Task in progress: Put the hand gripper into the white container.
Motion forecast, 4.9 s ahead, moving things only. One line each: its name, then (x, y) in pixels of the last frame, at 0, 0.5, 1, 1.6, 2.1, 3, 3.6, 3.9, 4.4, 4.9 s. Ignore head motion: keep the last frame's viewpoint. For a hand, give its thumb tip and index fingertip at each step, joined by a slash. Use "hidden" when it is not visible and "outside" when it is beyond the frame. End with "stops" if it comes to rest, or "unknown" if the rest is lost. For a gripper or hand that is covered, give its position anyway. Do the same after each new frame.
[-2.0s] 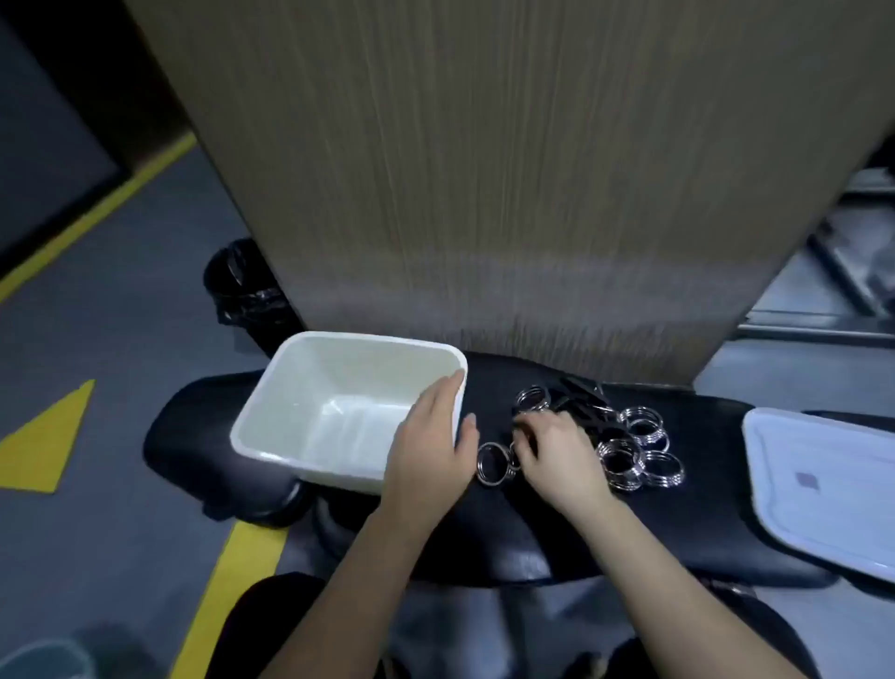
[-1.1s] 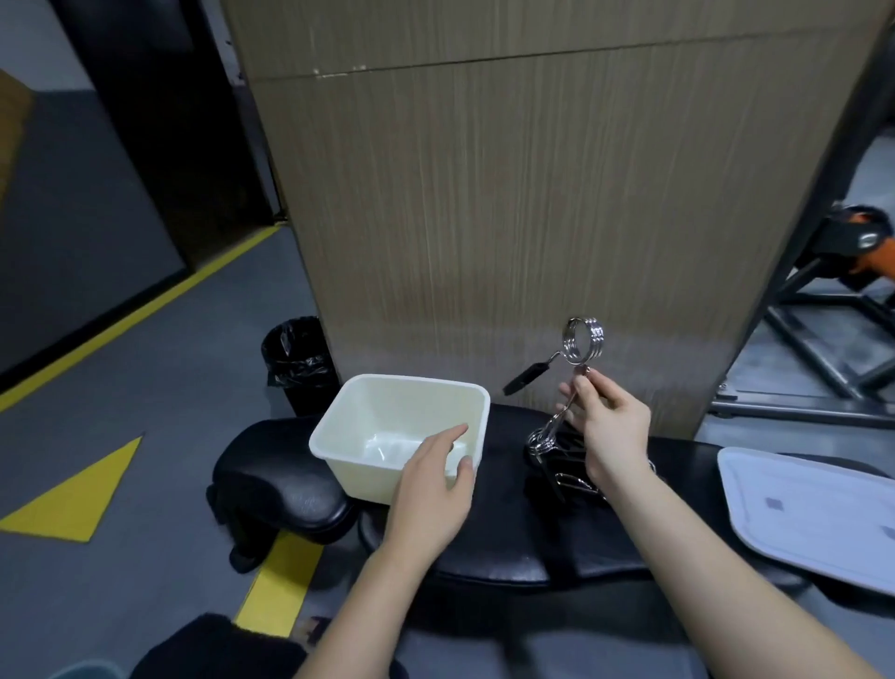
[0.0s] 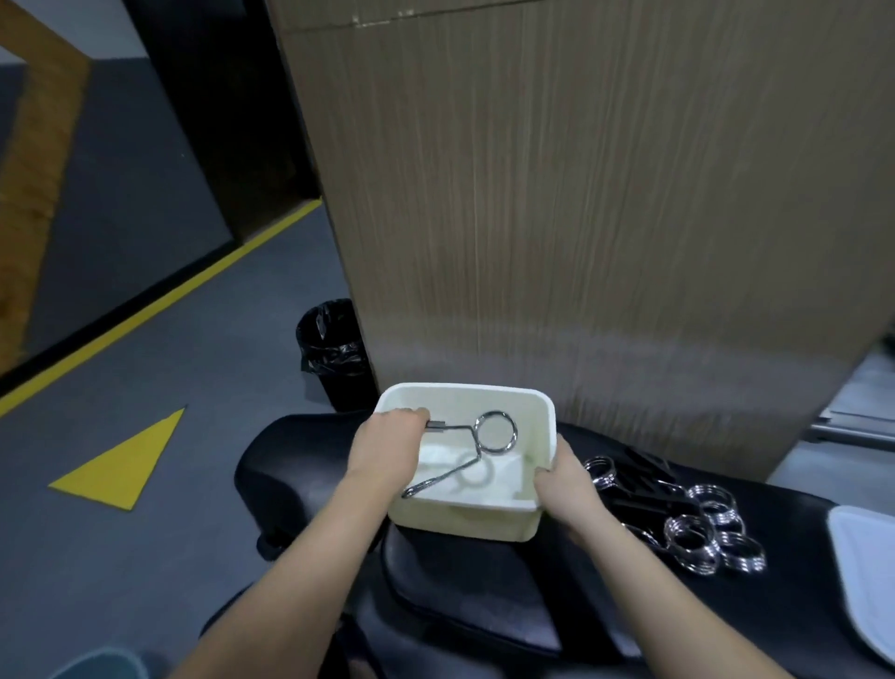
metal spring hand gripper with one black handle: (470, 440) (496, 464) (527, 526) stops
metal spring hand gripper with black handles: (608, 479) (608, 479) (608, 479) (608, 479) (608, 479) (563, 416) (430, 402) (505, 480) (501, 493) (502, 495)
left hand: (398, 429)/(416, 426) (455, 435)/(463, 440) (482, 419)/(486, 412) (541, 538)/(499, 529) (551, 550)/(509, 542) (515, 469)/(543, 481) (437, 468)/(424, 473) (454, 503)/(458, 499) (449, 512)/(462, 521) (499, 474)/(492, 481)
right hand: (544, 476)/(533, 444) (550, 483)/(551, 464) (554, 484)/(554, 468) (655, 510)/(668, 502) (637, 515)/(692, 501) (651, 464)/(646, 446) (551, 486)/(583, 464) (561, 512)/(587, 464) (559, 519)/(581, 459) (560, 516)/(574, 459)

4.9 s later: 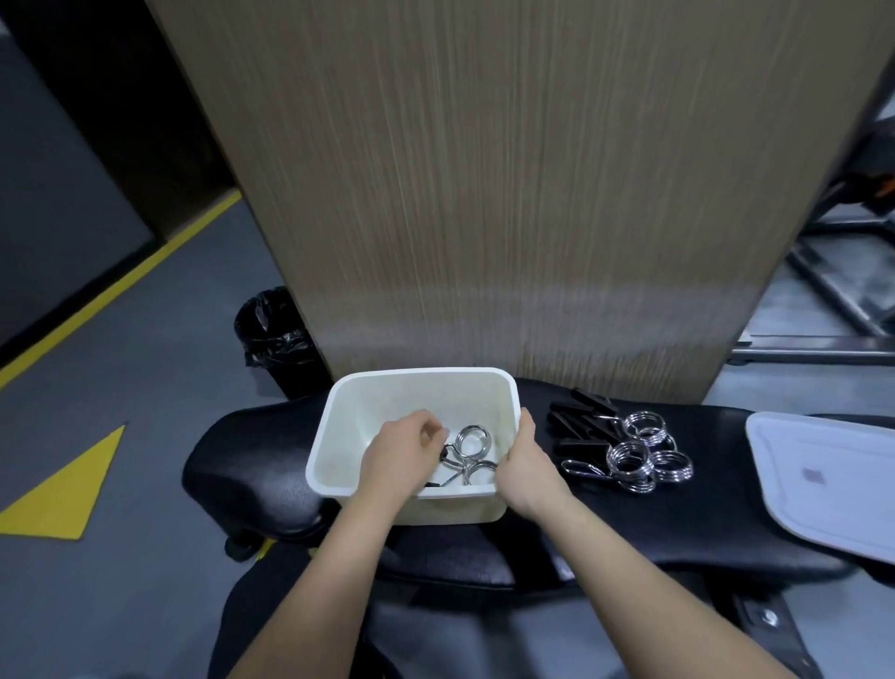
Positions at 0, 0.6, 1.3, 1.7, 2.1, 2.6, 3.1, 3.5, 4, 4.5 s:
metal spring hand gripper with black handles: (615, 455) (615, 455) (629, 427) (632, 425) (621, 381) (574, 383) (444, 405) (429, 428) (447, 432) (438, 446)
left hand: (445, 431)/(439, 439) (515, 493)/(467, 494) (514, 490)/(462, 500) (515, 491)/(462, 501) (514, 490)/(461, 502) (487, 453)/(465, 406) (396, 442)/(395, 442) (384, 451)/(377, 461) (420, 476)/(414, 471) (407, 422)/(406, 414)
right hand: (507, 461)/(517, 407) (609, 476)/(625, 449) (679, 467)/(656, 452) (653, 455)/(643, 415) (636, 385)/(622, 370) (616, 384)/(611, 360) (511, 389)/(514, 360) (502, 456)/(522, 399) stops

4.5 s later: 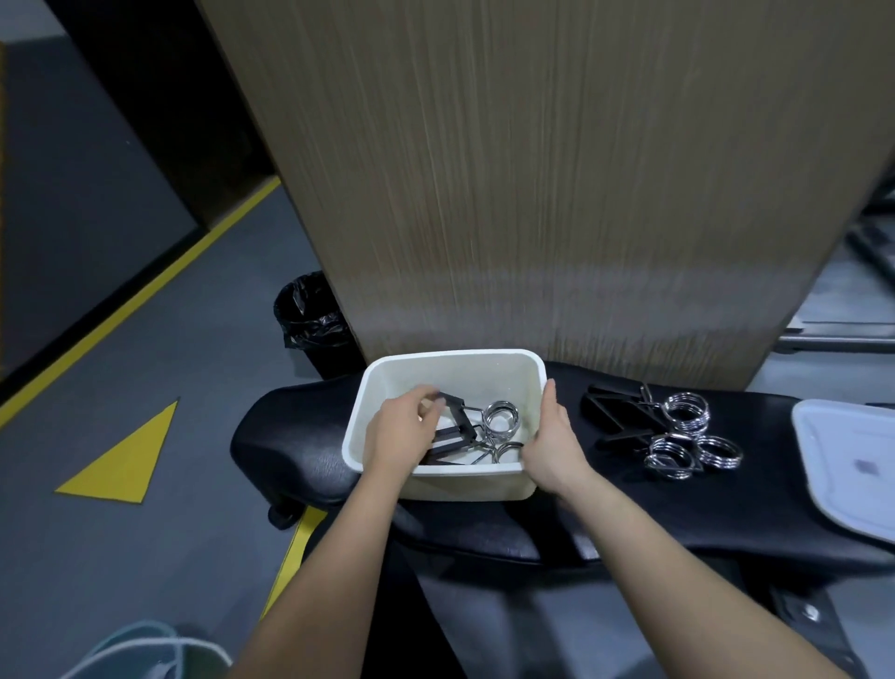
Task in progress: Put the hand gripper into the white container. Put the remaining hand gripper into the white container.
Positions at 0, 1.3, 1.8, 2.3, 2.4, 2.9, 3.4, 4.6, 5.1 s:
metal spring hand gripper with black handles: (667, 410) (662, 408) (681, 389) (647, 378) (619, 376) (447, 369) (456, 408) (474, 444) (482, 453)
left hand: (440, 400)/(439, 393) (557, 456)/(526, 464) (558, 461)/(526, 467) (571, 454)/(525, 374) (569, 445)/(558, 387) (419, 422)/(425, 416) (406, 437)/(417, 431) (445, 476)/(452, 471) (462, 479)/(443, 471)
right hand: (533, 442)/(553, 377) (655, 431)/(683, 398) (680, 409)/(703, 364) (649, 398)/(682, 344) (623, 397)/(648, 333) (513, 353)/(547, 311) (543, 403)/(560, 370) stops

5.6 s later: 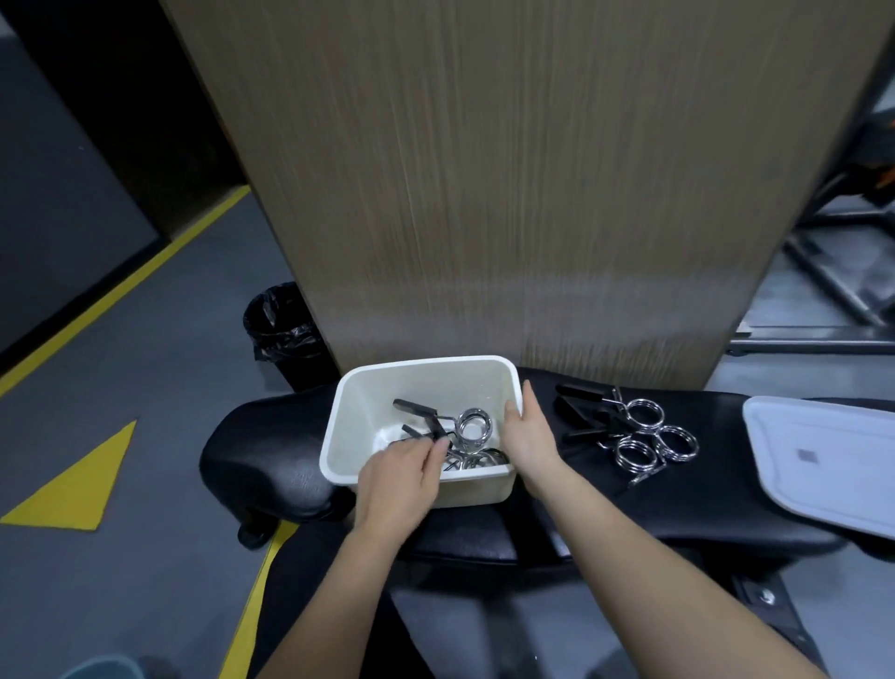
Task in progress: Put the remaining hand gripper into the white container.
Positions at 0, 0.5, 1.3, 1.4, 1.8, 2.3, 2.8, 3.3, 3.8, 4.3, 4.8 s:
metal spring hand gripper with one black handle: (664, 441) (664, 441) (641, 369) (611, 352) (491, 352) (413, 421) (415, 439) stops
metal spring hand gripper with one black handle: (622, 451) (622, 451) (622, 451) (622, 451) (622, 451) (622, 451) (622, 451) (622, 451) (622, 451) (622, 451) (614, 403)
left hand: (442, 441)/(427, 470) (526, 462)/(496, 469) (531, 473)/(504, 476) (534, 478)/(509, 479) (384, 427)/(354, 399) (380, 418)/(349, 390) (379, 427)/(346, 392) (379, 429)/(345, 391) (382, 429)/(341, 398) stops
right hand: (510, 400)/(526, 380) (624, 460)/(635, 511) (698, 423)/(677, 445) (679, 406)/(660, 430) (558, 368)/(558, 395) (450, 406)/(462, 420) (439, 416)/(444, 420) (446, 416)/(444, 420) (542, 391)/(535, 379) (578, 431)/(579, 442) (582, 432)/(585, 437)

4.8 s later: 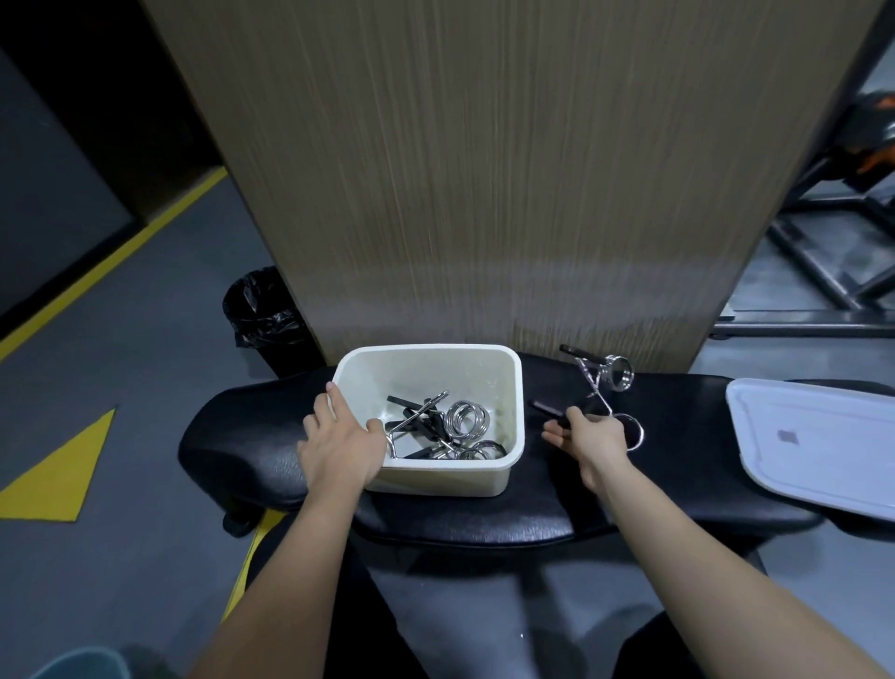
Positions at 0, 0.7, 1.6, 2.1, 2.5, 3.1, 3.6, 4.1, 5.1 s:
metal spring hand gripper with one black handle: (601, 386) (578, 409) (573, 425) (570, 396) (479, 348) (405, 403) (401, 414) stops
metal spring hand gripper with black handles: (613, 426) (613, 426) (613, 426) (613, 426) (613, 426) (613, 426) (613, 426) (613, 426) (544, 306)
right hand: (569, 415)/(572, 420) (587, 445)/(599, 449) (616, 486)/(611, 438) (622, 433)/(617, 429) (554, 372)/(547, 362) (457, 386)/(455, 387) (459, 384)/(457, 381) (561, 394)/(568, 377) (589, 352)/(582, 353)

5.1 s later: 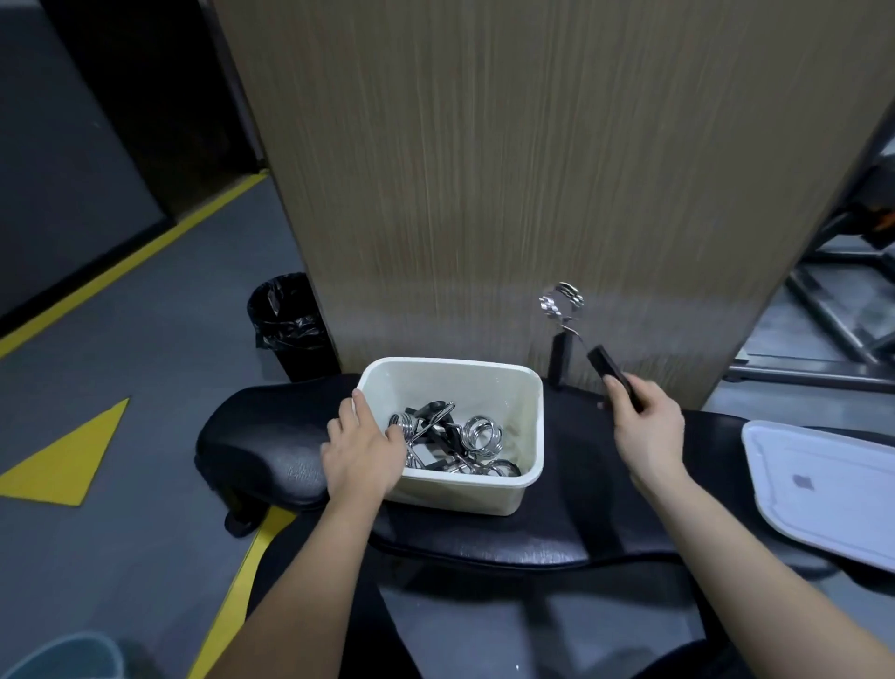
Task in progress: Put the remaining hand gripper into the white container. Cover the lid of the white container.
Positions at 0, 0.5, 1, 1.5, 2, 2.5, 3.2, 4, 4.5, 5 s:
white plastic container: (447, 433) (447, 433) (447, 433) (447, 433) (447, 433) (461, 426) (563, 441) stops
white container lid: (826, 493) (826, 493) (826, 493) (826, 493) (826, 493) (826, 493) (826, 493) (822, 448) (642, 270) (560, 388)
metal spring hand gripper with black handles: (571, 332) (420, 425) (415, 425) (424, 427) (527, 430) (527, 430) (527, 430) (527, 430) (527, 430) hidden
left hand: (389, 424)/(352, 393) (390, 406)/(349, 392) (392, 408)/(351, 391) (394, 406)/(350, 388) (394, 412)/(351, 389) (407, 418)/(368, 390) (500, 410)/(468, 385) (618, 466)/(604, 445) (502, 363)/(507, 364) (450, 388)/(443, 390)
right hand: (614, 379)/(606, 380) (464, 420)/(452, 412) (424, 415)/(430, 402) (459, 401)/(465, 405) (482, 401)/(493, 364) (553, 414)/(542, 411) (699, 405)/(684, 420) (770, 484)/(767, 465) (723, 331)/(726, 336) (644, 403)/(665, 402)

